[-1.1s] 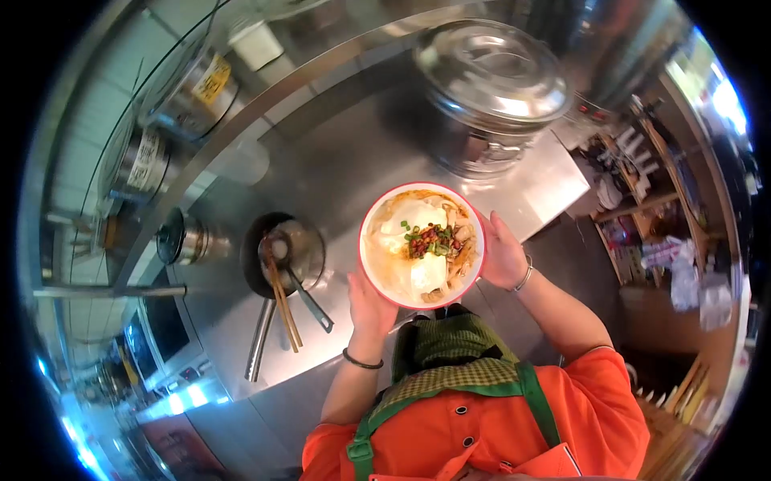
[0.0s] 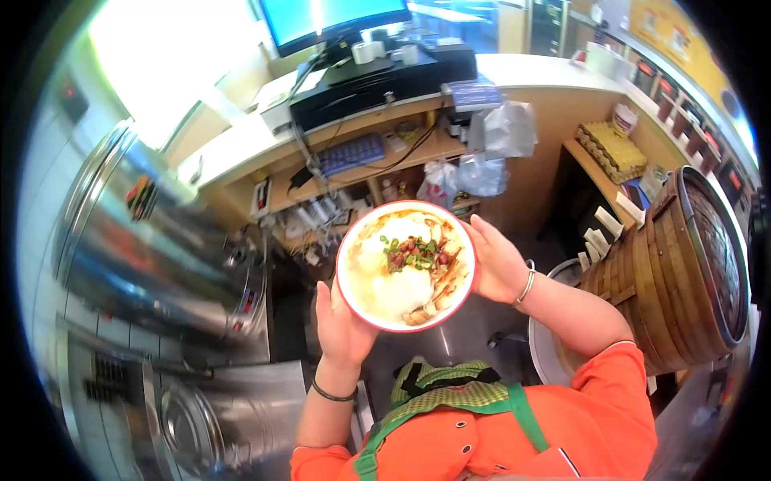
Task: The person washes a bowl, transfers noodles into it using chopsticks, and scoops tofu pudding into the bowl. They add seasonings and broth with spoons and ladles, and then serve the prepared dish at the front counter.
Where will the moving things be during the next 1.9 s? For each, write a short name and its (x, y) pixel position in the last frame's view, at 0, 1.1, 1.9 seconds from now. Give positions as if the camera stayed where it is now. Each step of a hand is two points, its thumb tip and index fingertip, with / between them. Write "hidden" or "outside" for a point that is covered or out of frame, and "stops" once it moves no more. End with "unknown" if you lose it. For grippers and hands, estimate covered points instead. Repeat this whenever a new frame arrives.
red-rimmed bowl of tofu pudding noodles: (406, 266) (529, 64) (518, 60)
left hand: (319, 279)/(361, 253) (494, 43)/(517, 51) (495, 49)/(507, 50)
right hand: (470, 216)/(432, 223) (563, 59)/(542, 61) (539, 52)/(524, 55)

